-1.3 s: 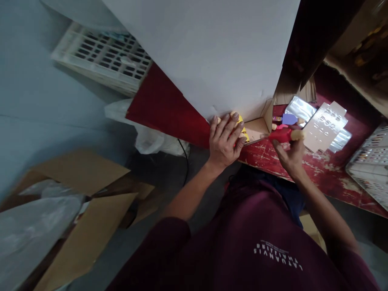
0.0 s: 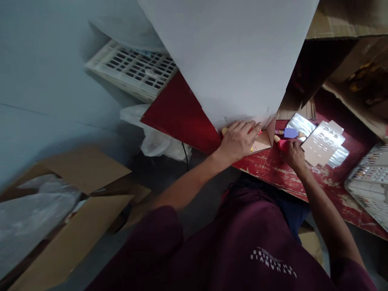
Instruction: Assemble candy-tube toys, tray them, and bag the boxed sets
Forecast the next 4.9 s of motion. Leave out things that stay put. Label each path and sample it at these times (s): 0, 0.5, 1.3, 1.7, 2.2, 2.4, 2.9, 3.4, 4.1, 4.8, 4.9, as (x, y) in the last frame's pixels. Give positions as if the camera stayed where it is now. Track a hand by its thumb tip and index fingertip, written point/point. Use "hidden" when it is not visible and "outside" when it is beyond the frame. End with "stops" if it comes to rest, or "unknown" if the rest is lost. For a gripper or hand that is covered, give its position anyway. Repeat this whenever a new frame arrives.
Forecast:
pink figure toy with candy tube: (283, 145) (284, 146) (259, 143) (263, 138) (258, 136) stops
purple figure toy with candy tube: (291, 133) (291, 133) (291, 133) (291, 133) (287, 133) (297, 141) (305, 168) (273, 151) (257, 149) (262, 149) (262, 149)
left hand: (258, 134)/(261, 123) (258, 130)/(259, 128) (256, 128)/(257, 127) (263, 137)/(265, 130) (261, 137)/(261, 136) (268, 146)/(273, 137) (281, 169)/(285, 158) (252, 139)/(256, 128) (252, 139)/(255, 130) (259, 145)/(262, 137) (259, 145)/(263, 136)
right hand: (283, 150)/(287, 142) (282, 153)/(285, 143) (262, 145)/(255, 138) (260, 140)/(257, 133) (288, 138)/(288, 125) (294, 143)/(296, 136) (311, 173)/(311, 157) (267, 152)/(273, 146) (252, 149)/(260, 137) (256, 150)/(259, 134) (257, 154)/(265, 139)

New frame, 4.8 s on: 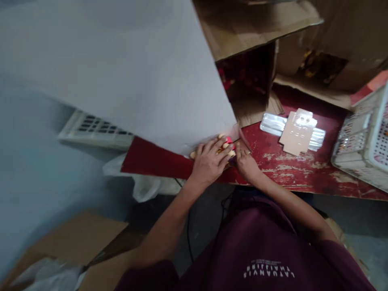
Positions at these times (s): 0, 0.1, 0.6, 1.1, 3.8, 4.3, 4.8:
green figure toy: hidden hidden hidden hidden hidden (355, 271) (292, 160)
green figure toy: hidden hidden hidden hidden hidden (340, 290) (301, 193)
green figure toy: hidden hidden hidden hidden hidden (370, 284) (316, 166)
left hand: (230, 156)/(233, 147) (230, 156)/(232, 146) (265, 156)/(262, 144) (261, 161)/(258, 153) unknown
right hand: (236, 159)/(235, 144) (238, 163)/(241, 146) (298, 185)/(299, 179) (292, 184)/(292, 179) unknown

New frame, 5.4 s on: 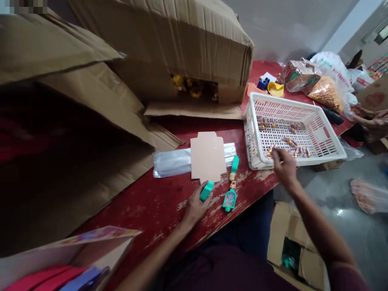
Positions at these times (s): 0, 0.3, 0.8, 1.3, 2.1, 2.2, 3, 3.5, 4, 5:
green figure toy: (207, 191) (204, 188) (208, 191) (238, 217) (242, 234) (244, 235) (235, 232) (239, 232) (238, 236) (220, 223)
clear candy tube with yellow cap: hidden hidden hidden hidden (260, 229) (258, 228) (248, 228) (252, 231) (251, 234) (233, 215)
clear candy tube with yellow cap: hidden hidden hidden hidden (269, 244) (273, 247) (267, 247) (270, 246) (269, 259) (247, 228)
left hand: (212, 192)/(208, 182) (210, 188)/(206, 178) (217, 195)/(212, 181) (250, 227)/(250, 200) (248, 244)/(250, 227) (242, 243)/(248, 224) (230, 240)/(239, 225) (231, 237)/(241, 223) (232, 241)/(241, 230) (223, 226)/(223, 212)
right hand: (269, 152)/(267, 150) (274, 142)/(276, 144) (268, 138)/(270, 137) unknown

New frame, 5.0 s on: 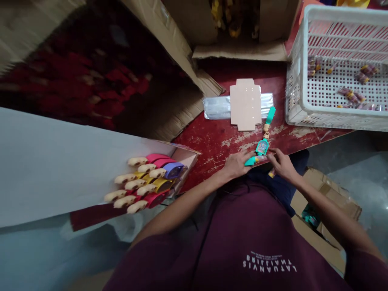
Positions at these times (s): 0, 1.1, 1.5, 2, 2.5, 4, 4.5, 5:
green figure toy: (250, 162) (222, 140) stops
green figure toy: (262, 148) (238, 141) (233, 144) (236, 149) (236, 147) (238, 136) stops
clear candy tube with yellow cap: (273, 171) (259, 159) (255, 157) (256, 160) (255, 160) hidden (230, 148) (230, 148)
left hand: (253, 164)/(254, 154) (240, 128)/(240, 130) (235, 130)/(233, 132) (239, 137)/(236, 136) (240, 137)/(237, 137) (246, 137)/(243, 130) (268, 124)/(264, 114) (267, 122)/(269, 111)
right hand: (266, 156)/(267, 155) (266, 153)/(257, 156) (250, 162)/(253, 152) (249, 164)/(253, 156) (248, 160)/(250, 159) (288, 133)/(287, 128) (346, 91)/(348, 90) unknown

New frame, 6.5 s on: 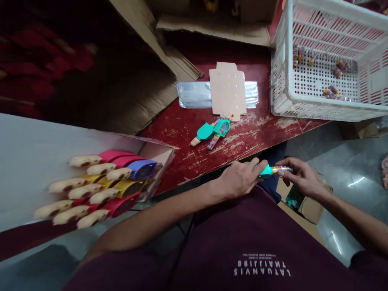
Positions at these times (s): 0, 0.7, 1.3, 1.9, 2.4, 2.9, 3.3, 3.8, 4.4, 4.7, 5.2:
green figure toy: (222, 128) (222, 128) (222, 128) (222, 128) (222, 128) (222, 126) (223, 126) (220, 134) (138, 145) (133, 149) (112, 149)
green figure toy: (265, 170) (257, 169) (248, 161) (121, 142) (131, 143) (137, 142) (126, 140) (128, 137) (120, 138) (109, 137) (109, 137)
clear candy tube with yellow cap: (282, 169) (270, 172) (263, 173) hidden hidden hidden hidden hidden hidden hidden hidden
left hand: (262, 178)/(266, 162) (252, 174)/(259, 164) (239, 160)/(234, 144) (118, 145)/(113, 137) (128, 151)/(122, 145) (130, 149)/(133, 140) (115, 143)/(111, 132) (121, 143)/(114, 132) (89, 140)/(83, 128) (113, 170)/(98, 155) (113, 174)/(108, 157)
right hand: (277, 173)/(275, 169) (267, 174)/(265, 174) (260, 166)/(260, 174) (234, 159)/(235, 151) (236, 142)/(236, 139) (221, 114)/(232, 114) (225, 117)/(231, 116) (226, 127)/(233, 124) (150, 141)/(159, 130) (138, 145)/(144, 136) (109, 152)/(125, 142)

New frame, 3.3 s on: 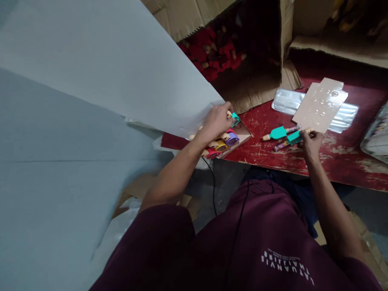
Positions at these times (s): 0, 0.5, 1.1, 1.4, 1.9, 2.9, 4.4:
green figure toy: (278, 133) (278, 133) (278, 133) (278, 133) (278, 133) (270, 137) (248, 133)
green figure toy: (295, 137) (293, 144) (244, 126) (238, 127) (229, 122) stops
clear candy tube with yellow cap: (292, 129) (292, 129) (292, 129) (292, 129) (292, 129) (260, 149) hidden
left hand: (231, 119)/(233, 112) (233, 120)/(233, 112) (226, 113)/(227, 105) (226, 134)/(224, 122) (223, 136)/(226, 125) (261, 149)/(263, 145) (248, 147)/(245, 138)
right hand: (303, 130)/(307, 132) (302, 140)/(308, 140) (251, 126)/(259, 121) (242, 126)/(247, 121) (227, 122)/(234, 120) (255, 137)/(258, 128) (244, 128)/(232, 130)

